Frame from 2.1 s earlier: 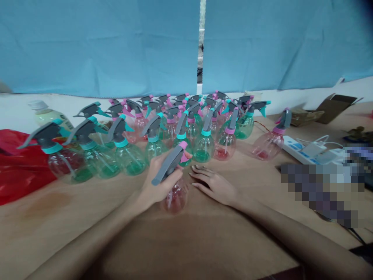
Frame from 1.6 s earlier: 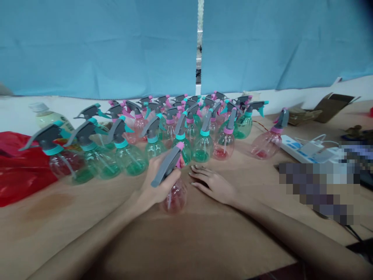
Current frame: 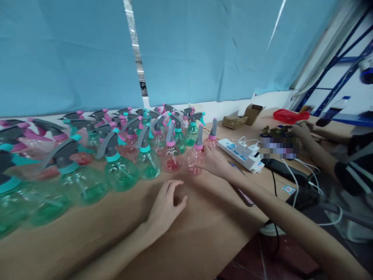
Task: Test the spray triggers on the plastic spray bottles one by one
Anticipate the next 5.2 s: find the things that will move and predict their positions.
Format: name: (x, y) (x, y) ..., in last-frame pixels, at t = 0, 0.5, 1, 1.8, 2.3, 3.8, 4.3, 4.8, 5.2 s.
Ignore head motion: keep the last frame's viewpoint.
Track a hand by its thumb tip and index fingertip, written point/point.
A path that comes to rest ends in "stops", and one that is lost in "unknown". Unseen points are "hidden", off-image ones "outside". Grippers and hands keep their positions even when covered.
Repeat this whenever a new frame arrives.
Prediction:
pink spray bottle with grey head: (197, 155) (191, 150) (192, 154) stops
pink spray bottle with grey head: (212, 141) (212, 141) (210, 146) (216, 154) (125, 220) (47, 260) (56, 253) stops
left hand: (182, 197)/(183, 185) (187, 202)/(189, 186) (204, 188)/(207, 176) (190, 191)/(191, 184) (135, 209)/(128, 175) (62, 225)/(72, 222) (70, 219)/(86, 194) stops
right hand: (192, 163)/(200, 152) (185, 156)/(196, 144) (212, 146)/(219, 137) (212, 160)/(218, 147) (101, 266)/(126, 212) (123, 227)/(117, 219) stops

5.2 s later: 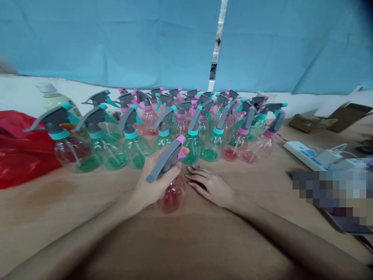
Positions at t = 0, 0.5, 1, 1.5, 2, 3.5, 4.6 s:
left hand: (181, 163)/(188, 149) (182, 163)/(188, 149) (180, 161)/(183, 160) (180, 161)/(187, 154) (181, 159)/(186, 147) (180, 159)/(183, 160) (181, 159)/(187, 148)

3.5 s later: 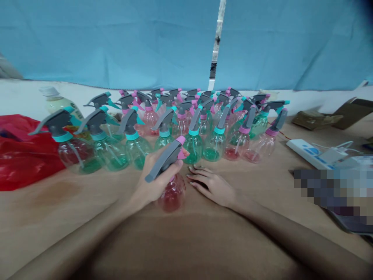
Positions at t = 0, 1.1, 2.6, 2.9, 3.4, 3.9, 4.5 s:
left hand: (181, 159)/(184, 160) (181, 160)/(187, 148) (182, 159)/(187, 149) (182, 160)/(188, 149) (182, 160)/(187, 148) (182, 159)/(187, 148) (184, 159)/(185, 159)

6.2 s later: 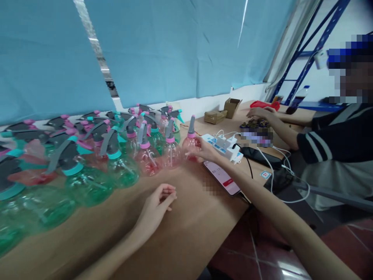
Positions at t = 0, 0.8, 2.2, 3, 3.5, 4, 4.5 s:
left hand: (175, 193)/(174, 192) (189, 235)/(201, 222) outside unknown
right hand: (189, 154)/(192, 138) (165, 199)/(164, 205) outside unknown

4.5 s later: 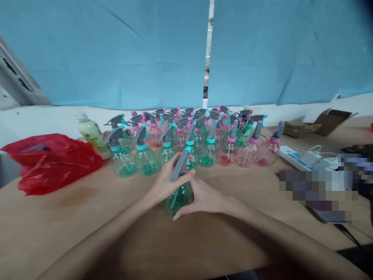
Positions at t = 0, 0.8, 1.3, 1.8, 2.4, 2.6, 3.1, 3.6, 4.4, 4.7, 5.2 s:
green spray bottle with grey head: (180, 191) (181, 179) (180, 179) (180, 177) (181, 178) (181, 178) (177, 180) (178, 180) (174, 183) stops
left hand: (193, 172)/(193, 158) (183, 171)/(189, 165) (186, 173)/(190, 163) (186, 173)/(192, 162) (185, 174)/(192, 161) (185, 174)/(192, 167) (182, 174)/(189, 164) (185, 173)/(189, 163) (185, 174)/(190, 165) stops
right hand: (176, 222)/(172, 174) (198, 185)/(191, 180) (198, 186)/(191, 178) (199, 186)/(191, 181) stops

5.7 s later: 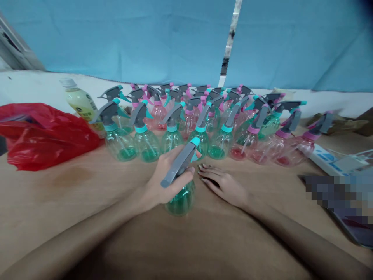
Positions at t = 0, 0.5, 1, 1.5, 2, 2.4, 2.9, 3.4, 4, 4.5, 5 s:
left hand: (193, 170)/(200, 161) (195, 168)/(200, 159) (194, 168)/(199, 159) (195, 166)/(198, 163) (196, 166)/(198, 158) (196, 167)/(200, 157) (197, 167)/(199, 157) (196, 167)/(198, 159) (196, 166)/(198, 164) (197, 168)/(201, 160) (198, 175)/(199, 154)

